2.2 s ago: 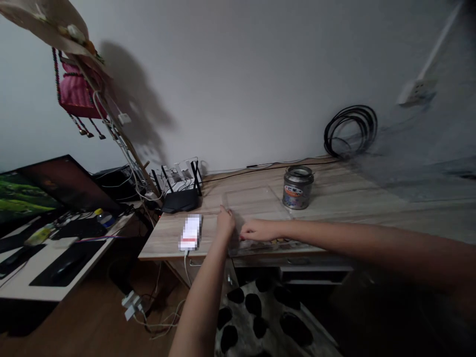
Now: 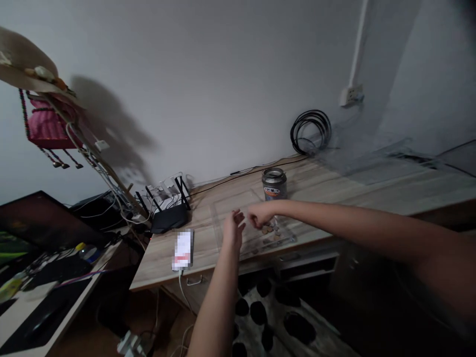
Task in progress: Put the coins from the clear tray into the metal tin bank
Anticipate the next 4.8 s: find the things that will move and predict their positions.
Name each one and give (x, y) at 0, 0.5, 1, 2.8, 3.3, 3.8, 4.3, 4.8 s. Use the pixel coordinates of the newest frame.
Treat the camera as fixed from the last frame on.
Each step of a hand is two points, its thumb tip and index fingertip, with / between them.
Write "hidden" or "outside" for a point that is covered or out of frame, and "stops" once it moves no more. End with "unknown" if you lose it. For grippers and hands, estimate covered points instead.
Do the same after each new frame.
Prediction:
handful of coins: (257, 222) (246, 235) (255, 239) (241, 234) (241, 233) (242, 230) (243, 229) (246, 228)
left hand: (235, 212)/(240, 211) (253, 238)/(249, 234) (261, 252)/(262, 245) (241, 225)/(240, 221) (240, 223)/(240, 221) (244, 225)/(244, 221) (239, 217)/(246, 221) (243, 219)/(253, 222)
right hand: (261, 231)/(258, 231) (277, 243)/(262, 242) (275, 243)/(270, 244) unknown

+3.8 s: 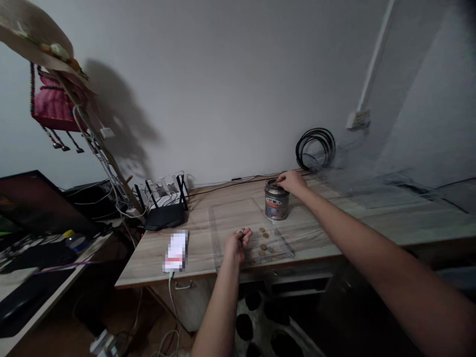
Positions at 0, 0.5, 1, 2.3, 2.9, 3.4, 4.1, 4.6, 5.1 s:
small metal coin: hidden hidden (245, 230) (273, 178) (271, 181) (274, 179) hidden hidden hidden
small metal coin: hidden hidden hidden hidden hidden hidden (242, 227) (278, 181) hidden
left hand: (243, 232)/(243, 228) (239, 223)/(245, 228) (242, 226)/(252, 230) (240, 233)/(230, 223) (236, 228)/(242, 226) (226, 230)/(231, 220) (235, 230)/(237, 226) (236, 231)/(239, 224) (233, 227)/(240, 226)
right hand: (278, 183)/(277, 182) (241, 228)/(241, 231) (246, 238)/(246, 239) (271, 183)/(268, 181) (269, 184)/(267, 184) (272, 181)/(272, 181) (245, 230)/(241, 230) (280, 182)/(281, 182) (242, 239)/(236, 238)

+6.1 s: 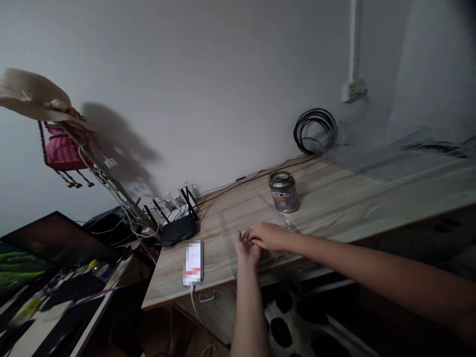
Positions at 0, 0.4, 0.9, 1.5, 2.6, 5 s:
small metal coin: (249, 238) (261, 193) (259, 210) (279, 178) hidden hidden
left hand: (244, 230)/(251, 230) (255, 238)/(252, 226) (242, 229)/(249, 227) (240, 229)/(249, 224) (233, 231)/(246, 223) (272, 256)/(283, 264)
right hand: (253, 244)/(248, 244) (264, 193)/(259, 194) (262, 208)/(260, 208) (280, 176)/(280, 177) (252, 237)/(250, 238) (293, 252)/(286, 254)

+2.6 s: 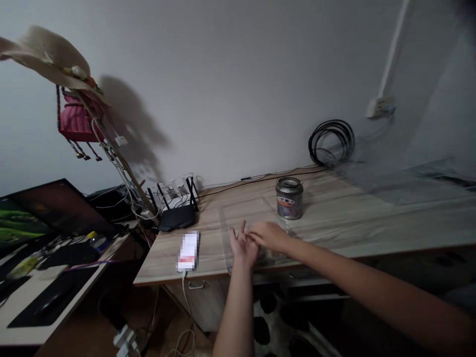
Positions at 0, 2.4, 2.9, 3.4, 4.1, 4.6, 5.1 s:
left hand: (234, 226)/(247, 221) (269, 256)/(278, 265) (257, 252)/(260, 250) (247, 263)/(253, 264) (260, 234)/(260, 227) (257, 233)/(258, 229) (255, 230)/(257, 227)
right hand: (251, 234)/(249, 235) (289, 255)/(281, 256) (293, 247)/(282, 252) (295, 249)/(294, 251) (289, 180)/(289, 182) stops

